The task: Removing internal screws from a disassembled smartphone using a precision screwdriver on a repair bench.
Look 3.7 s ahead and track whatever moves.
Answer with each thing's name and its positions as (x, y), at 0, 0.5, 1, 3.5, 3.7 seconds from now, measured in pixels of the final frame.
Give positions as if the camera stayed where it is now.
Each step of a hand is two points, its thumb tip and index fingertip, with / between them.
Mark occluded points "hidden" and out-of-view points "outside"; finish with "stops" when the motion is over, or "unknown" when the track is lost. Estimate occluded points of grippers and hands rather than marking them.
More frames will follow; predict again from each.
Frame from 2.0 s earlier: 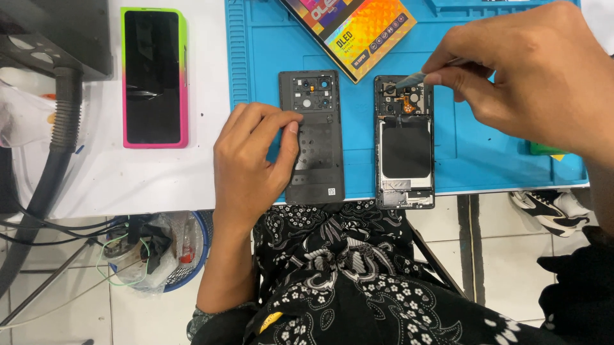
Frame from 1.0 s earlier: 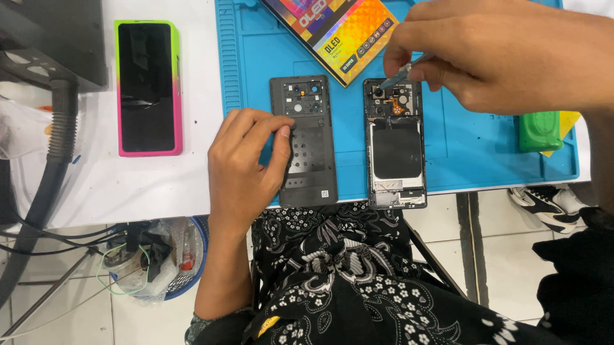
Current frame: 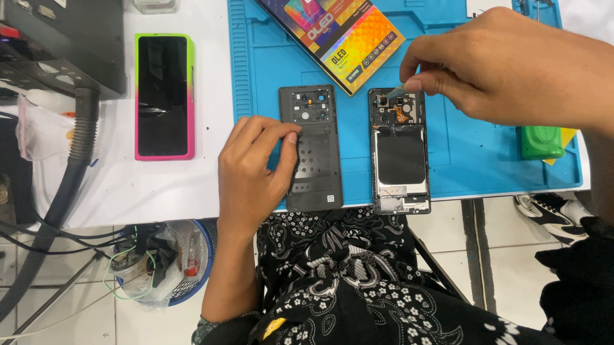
slim silver precision tool: (411, 85) (421, 81) (409, 96) hidden (470, 85)
left hand: (290, 132)/(298, 132) (291, 133)/(299, 132) (305, 141)/(305, 133) (271, 125)/(277, 117) (274, 124)/(280, 118)
right hand: (420, 84)/(420, 77) (429, 87)/(416, 81) (415, 99)/(403, 95) unknown

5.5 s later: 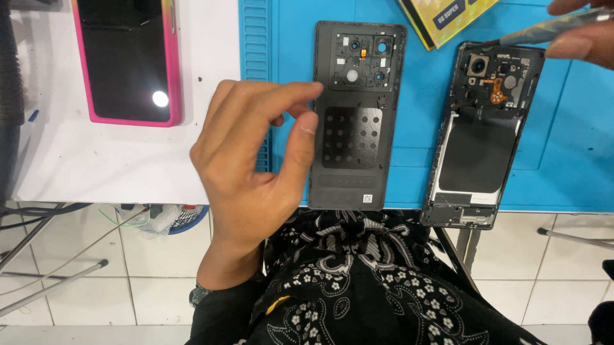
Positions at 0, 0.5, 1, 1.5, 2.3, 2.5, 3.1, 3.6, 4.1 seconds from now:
slim silver precision tool: hidden hidden (503, 50) (523, 39) (522, 38) (520, 45) (544, 30) (569, 29) (559, 33)
left hand: (305, 109)/(315, 95) (352, 155)/(363, 175) (334, 161)/(328, 170) (318, 155)/(306, 149) (334, 176)/(325, 159) (330, 146)/(334, 124) (282, 118)/(308, 94) (245, 123)/(256, 97) (153, 125)/(131, 110)

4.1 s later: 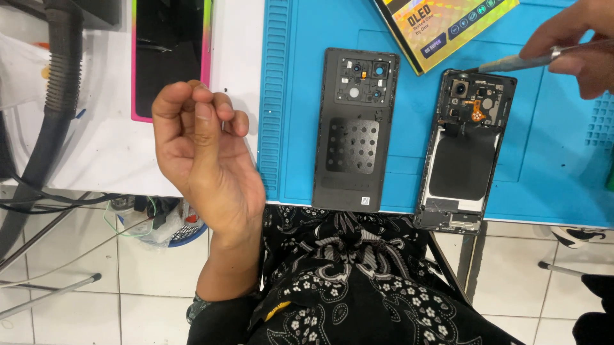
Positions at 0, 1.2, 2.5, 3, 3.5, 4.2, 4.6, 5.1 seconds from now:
slim silver precision tool: (542, 59) (526, 67) (514, 83) (561, 59) (535, 55) (564, 40) stops
left hand: (205, 106)/(189, 92) (229, 101)/(209, 86) (356, 131)/(358, 124) (343, 118)/(354, 106) stops
right hand: (549, 67)/(530, 40) (528, 76)/(506, 64) (529, 83)/(530, 67) (566, 52)/(568, 61) (543, 36)/(553, 40) (531, 63)/(557, 33) (568, 58)/(542, 37) (570, 60)/(546, 42)

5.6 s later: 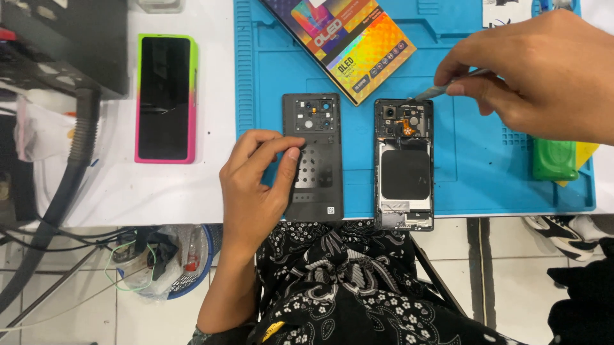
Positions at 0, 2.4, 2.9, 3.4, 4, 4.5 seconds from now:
slim silver precision tool: (449, 86) hidden (477, 97) (473, 96) (449, 92) (479, 81)
left hand: (293, 147)/(301, 141) (286, 177)/(292, 167) (295, 154)/(298, 147) (302, 153)/(304, 147) stops

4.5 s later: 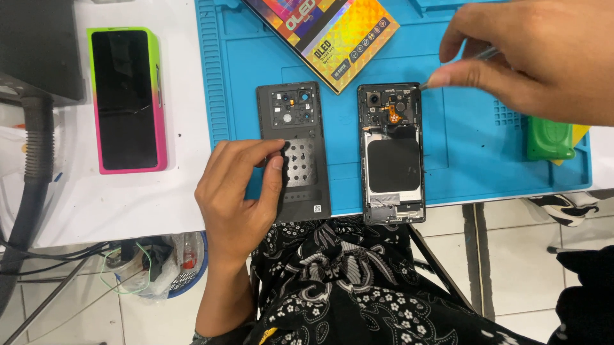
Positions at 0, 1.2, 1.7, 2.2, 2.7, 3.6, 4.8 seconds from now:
slim silver precision tool: (470, 60) (459, 76) (404, 117) (450, 76) (469, 82) (470, 68) (480, 80)
left hand: (276, 153)/(281, 147) (278, 154)/(283, 148) (311, 171)/(295, 148) (294, 159)/(296, 153) stops
right hand: (443, 75)/(450, 63) (466, 74)/(453, 74) (417, 116)/(399, 112) (463, 73)/(452, 75) (485, 72)/(471, 80) (460, 81)/(463, 62) (493, 87)/(470, 79)

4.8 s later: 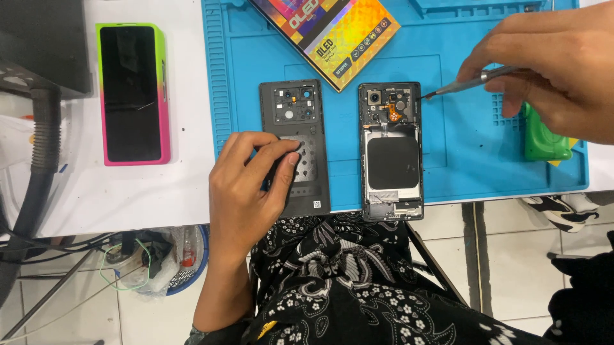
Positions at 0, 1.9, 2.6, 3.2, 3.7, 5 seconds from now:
slim silver precision tool: (478, 80) (495, 55) (466, 69) (460, 62) (470, 50) (472, 56)
left hand: (292, 151)/(294, 145) (279, 156)/(280, 147) (290, 149)/(292, 143) (290, 148)/(292, 143) (288, 149)/(291, 142) (283, 156)/(286, 149)
right hand: (490, 87)/(467, 78) (511, 55)/(509, 47) (481, 70)/(476, 68) (466, 62)/(471, 54) (445, 67)/(452, 51) (473, 48)/(469, 47)

